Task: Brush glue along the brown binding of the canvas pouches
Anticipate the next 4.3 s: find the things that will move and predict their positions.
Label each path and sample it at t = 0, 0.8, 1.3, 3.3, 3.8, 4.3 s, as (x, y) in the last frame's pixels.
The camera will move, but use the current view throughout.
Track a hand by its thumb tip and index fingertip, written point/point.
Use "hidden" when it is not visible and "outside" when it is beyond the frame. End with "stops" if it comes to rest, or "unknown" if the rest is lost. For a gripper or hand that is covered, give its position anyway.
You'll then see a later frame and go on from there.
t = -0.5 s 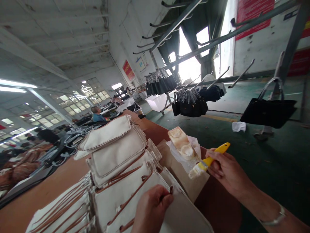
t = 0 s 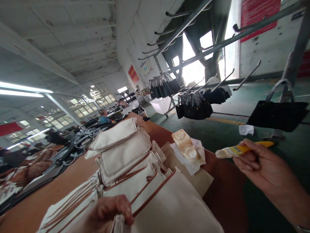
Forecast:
yellow-handled glue brush: (242, 150) (205, 179) (197, 182) (210, 180) (227, 172) (212, 153)
brown-trimmed canvas pouch: (172, 208) (186, 222) (188, 226) outside outside hidden
brown-trimmed canvas pouch: (148, 193) (148, 193) (148, 193) (142, 220) (160, 200) (161, 192)
left hand: (120, 228)/(124, 224) (180, 208)/(182, 210) (183, 215)/(183, 216) (121, 213)/(121, 208) (145, 194)/(146, 195) (149, 188)/(149, 190)
right hand: (243, 142)/(253, 151) (204, 170)/(206, 176) (194, 175)/(196, 181) (207, 173)/(209, 179) (224, 168)/(223, 170) (210, 150)/(209, 153)

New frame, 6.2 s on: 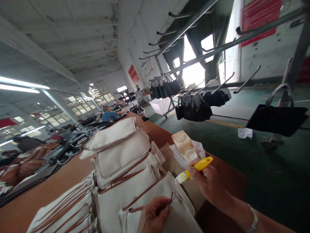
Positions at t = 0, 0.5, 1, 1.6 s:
yellow-handled glue brush: (194, 170) (191, 174) (193, 184) (226, 155)
brown-trimmed canvas pouch: (177, 221) (180, 226) (184, 231) (171, 210)
right hand: (188, 168)/(189, 172) (188, 169)/(191, 174) (189, 173)/(193, 178) (226, 148)/(234, 158)

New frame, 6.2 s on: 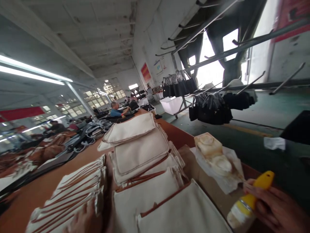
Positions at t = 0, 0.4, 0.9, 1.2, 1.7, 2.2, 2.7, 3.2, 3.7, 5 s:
yellow-handled glue brush: (251, 199) (256, 198) (248, 179) (274, 187) (293, 189) (280, 190) (251, 181) (248, 185) (252, 186) (234, 156)
brown-trimmed canvas pouch: (73, 225) (95, 206) stops
brown-trimmed canvas pouch: (184, 215) (200, 217) (212, 223) (214, 224) (216, 226) (212, 222) (220, 224) outside outside (186, 221)
left hand: (106, 206)/(106, 196) (186, 192)/(186, 191) (196, 197)/(198, 199) unknown
right hand: (247, 185)/(247, 189) (251, 183)/(251, 191) (246, 168)/(245, 175) (269, 175)/(264, 179) (291, 176)/(287, 181) (279, 176)/(275, 182) (247, 172)/(245, 177) (247, 174)/(243, 179) (244, 176)/(246, 183) (231, 155)/(228, 158)

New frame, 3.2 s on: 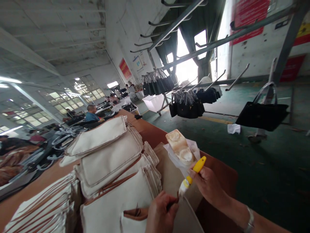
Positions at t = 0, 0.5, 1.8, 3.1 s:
yellow-handled glue brush: (192, 176) (195, 175) (192, 151) (170, 187)
brown-trimmed canvas pouch: (180, 221) (184, 229) (150, 217) outside
left hand: (175, 204)/(178, 206) (176, 213)/(176, 215) (134, 216)/(137, 209) (156, 217)/(157, 218)
right hand: (191, 168)/(191, 171) (190, 169)/(192, 174) (189, 151)/(188, 153) (168, 183)/(172, 185)

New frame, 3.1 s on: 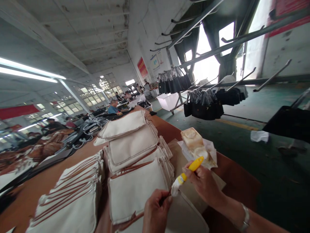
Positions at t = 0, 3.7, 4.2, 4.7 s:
yellow-handled glue brush: (187, 173) hidden (219, 182) (221, 185)
brown-trimmed canvas pouch: (179, 219) (72, 206) stops
left hand: (171, 197)/(171, 199) (133, 172)/(135, 171) (151, 172)/(151, 167) (152, 171)/(153, 172)

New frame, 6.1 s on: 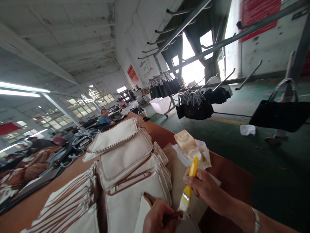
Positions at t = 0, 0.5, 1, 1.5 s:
yellow-handled glue brush: (189, 185) (199, 186) (266, 144) (222, 164)
brown-trimmed canvas pouch: (167, 224) (172, 228) (177, 225) outside
left hand: (178, 218)/(171, 223) (178, 219)/(174, 221) (136, 231)/(138, 209) outside
right hand: (184, 176)/(188, 183) (193, 175)/(197, 181) (267, 131)/(276, 140) (221, 155)/(226, 164)

